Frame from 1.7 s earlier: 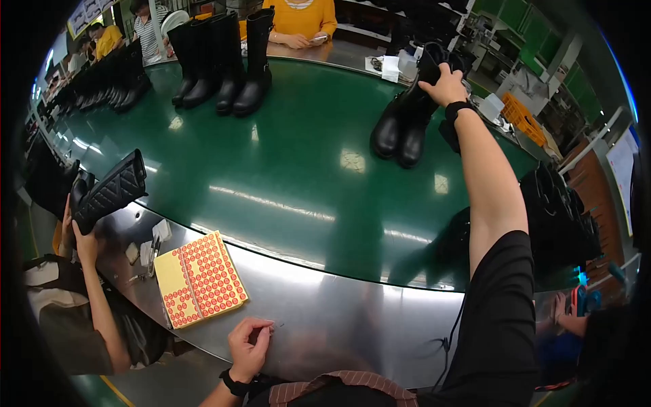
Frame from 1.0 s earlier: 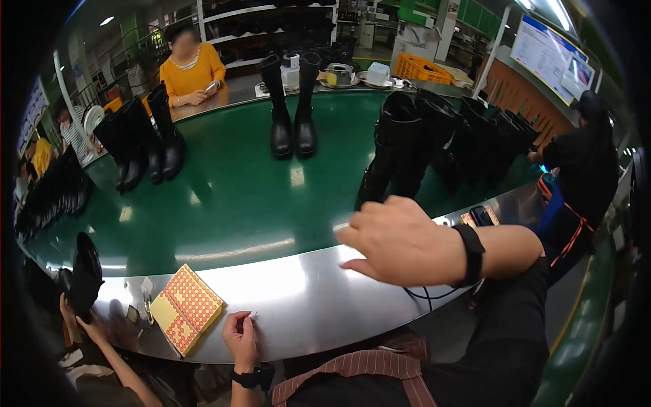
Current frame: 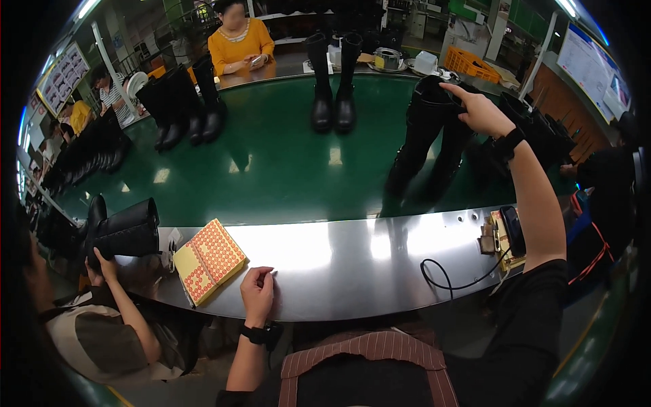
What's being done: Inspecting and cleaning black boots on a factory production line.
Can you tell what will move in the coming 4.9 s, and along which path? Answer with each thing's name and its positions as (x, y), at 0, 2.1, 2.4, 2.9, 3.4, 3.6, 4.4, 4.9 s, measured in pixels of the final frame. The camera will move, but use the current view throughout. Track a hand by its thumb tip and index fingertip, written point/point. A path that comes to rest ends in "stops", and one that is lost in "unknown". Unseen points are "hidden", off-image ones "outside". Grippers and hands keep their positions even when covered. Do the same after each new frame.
black quilted tall boot: (415, 137) (268, 242) (286, 274) (258, 241) (249, 240) (259, 247) (248, 244) (245, 242)
black quilted tall boot: (451, 142) (403, 187) stops
left hand: (268, 275)/(271, 273) (251, 328)/(219, 293) (274, 369)/(273, 356) (315, 310)/(297, 284) (308, 301)/(301, 286) stops
right hand: (460, 122)/(442, 84) (331, 279)/(320, 273) (344, 254)/(335, 238) (322, 293)/(325, 284) (315, 288)/(320, 300) (312, 283)/(312, 295) (299, 253)/(269, 220) (295, 261)/(303, 242)

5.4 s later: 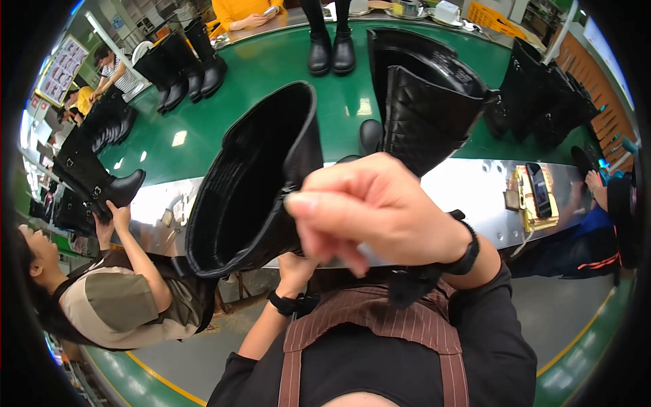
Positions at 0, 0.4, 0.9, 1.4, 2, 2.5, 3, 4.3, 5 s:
black quilted tall boot: (259, 188) (283, 153) (286, 172) stops
black quilted tall boot: (422, 107) (424, 126) (428, 125) (457, 143) (462, 140) (475, 131) (484, 128) (478, 140) (466, 143)
left hand: (330, 241)/(313, 224) (335, 227)/(301, 206) (349, 235)/(341, 235) (397, 230)/(392, 226) (414, 217)/(405, 208) (463, 178)/(454, 161) (467, 166)/(467, 153) (467, 171)/(442, 179) (463, 172)/(459, 184)
right hand: (295, 203)/(325, 253) (465, 136)/(468, 93) (456, 110)/(472, 103) (546, 104)/(531, 111) (456, 219)/(474, 176) (434, 213)/(438, 197) (437, 211)/(440, 198) (492, 203)/(530, 180) (492, 144)/(485, 124)

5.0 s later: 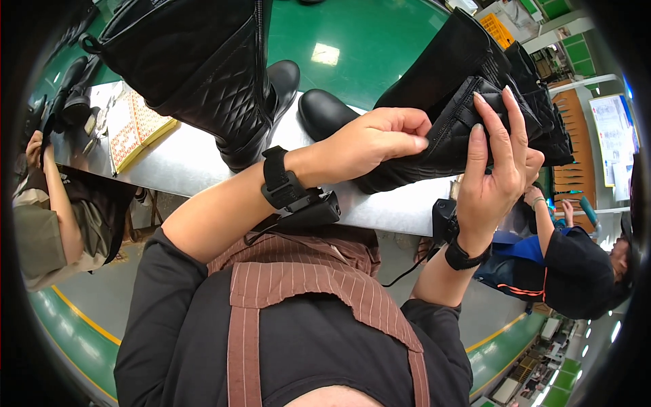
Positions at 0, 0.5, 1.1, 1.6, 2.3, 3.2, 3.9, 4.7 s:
black quilted tall boot: (203, 76) (203, 76) (203, 76) (203, 76) (203, 76) (206, 63) (198, 83) (290, 137)
black quilted tall boot: (448, 112) (446, 112) (439, 115) (437, 118) (437, 111) (398, 90) (428, 153) (372, 158)
left hand: (435, 141)/(424, 154) (434, 151)/(423, 156) (359, 118)/(353, 123) (344, 172)/(333, 175) (388, 136)/(363, 187) (261, 153)/(252, 127) (262, 144)/(286, 126) (286, 116)/(293, 87)
right hand: (476, 127)/(478, 102) (479, 129)/(486, 102) (366, 178)/(375, 167) (365, 172)/(377, 161) (352, 182)/(364, 161) (311, 175)/(328, 147) (343, 190)/(341, 166) (382, 101)/(357, 88)

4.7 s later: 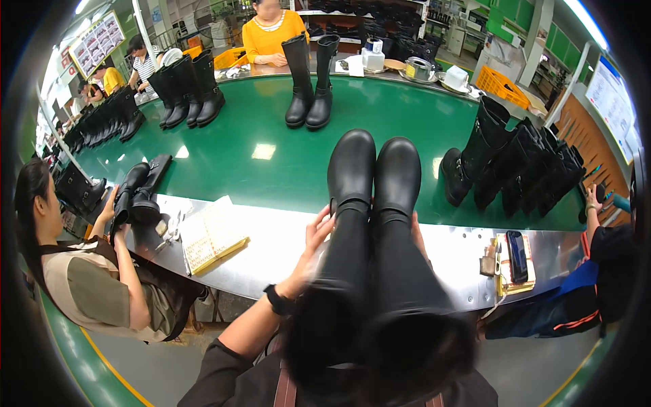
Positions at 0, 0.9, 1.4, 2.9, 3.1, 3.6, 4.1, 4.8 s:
black quilted tall boot: (338, 254) (383, 160) (347, 141) (341, 146) (344, 149) (344, 147) (346, 143) (351, 137)
black quilted tall boot: (407, 259) (443, 162) (409, 147) (403, 151) (402, 154) (404, 151) (409, 148) (420, 142)
left hand: (333, 238)/(336, 215) (331, 194)/(358, 192) (320, 193)/(342, 189) (318, 190)/(319, 188) (318, 193)/(321, 191) (321, 193)/(321, 189) (322, 193)/(317, 188) (318, 188)/(323, 180)
right hand: (406, 212)/(386, 204) (411, 207)/(390, 200) (423, 212)/(408, 203) (414, 208)/(406, 204) (419, 210)/(407, 205) (420, 209)/(407, 203) (419, 209)/(412, 202) (432, 213)/(421, 204)

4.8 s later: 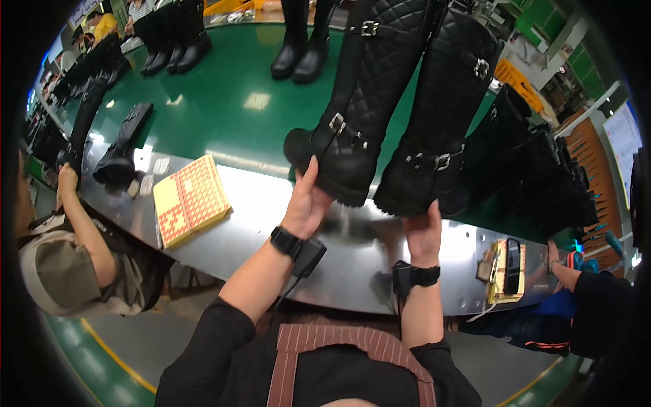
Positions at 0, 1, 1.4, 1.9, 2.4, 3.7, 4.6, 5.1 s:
black quilted tall boot: (361, 102) (426, 226) (429, 224) (370, 201) (324, 184) (236, 193) stops
black quilted tall boot: (439, 122) (440, 288) (440, 288) (440, 288) (440, 288) (425, 212) (456, 199) (414, 213)
left hand: (313, 161)/(319, 149) (327, 222)/(323, 183) (338, 238)/(301, 187) unknown
right hand: (439, 205)/(427, 192) (388, 294)/(413, 277) (388, 282)/(429, 277) (367, 296)/(382, 281) (428, 275)/(453, 238) (449, 237)/(453, 222) (429, 226)/(431, 201) (384, 244)/(389, 223)

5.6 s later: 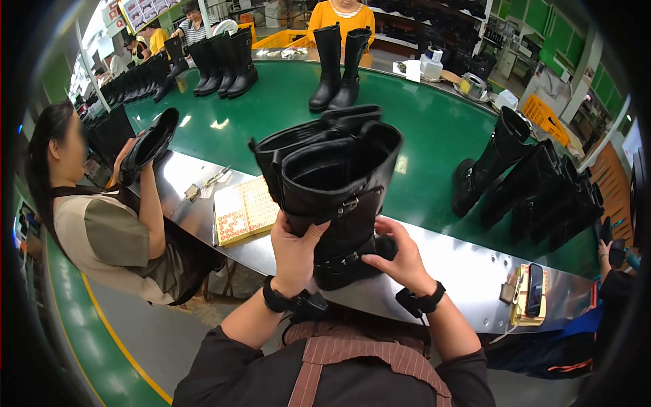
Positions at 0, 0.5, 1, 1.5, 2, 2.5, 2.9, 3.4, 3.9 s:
black quilted tall boot: (295, 137) (424, 147) (437, 141) (446, 92) (438, 94) stops
black quilted tall boot: (341, 203) (407, 226) (429, 101) (415, 85) (415, 89) (407, 86) stops
left hand: (328, 220)/(309, 203) (394, 222)/(397, 193) (328, 173)/(340, 174) (322, 192)/(331, 193) (324, 196)/(332, 200) (340, 205)/(345, 209) (268, 348)/(304, 331) unknown
right hand: (367, 257)/(381, 216) (427, 262)/(424, 225) (451, 87)/(447, 100) (409, 126)/(431, 122) (400, 123)/(419, 128) (391, 174)/(399, 169) (473, 313)/(475, 297) (438, 305)/(439, 303) (444, 299)/(444, 299)

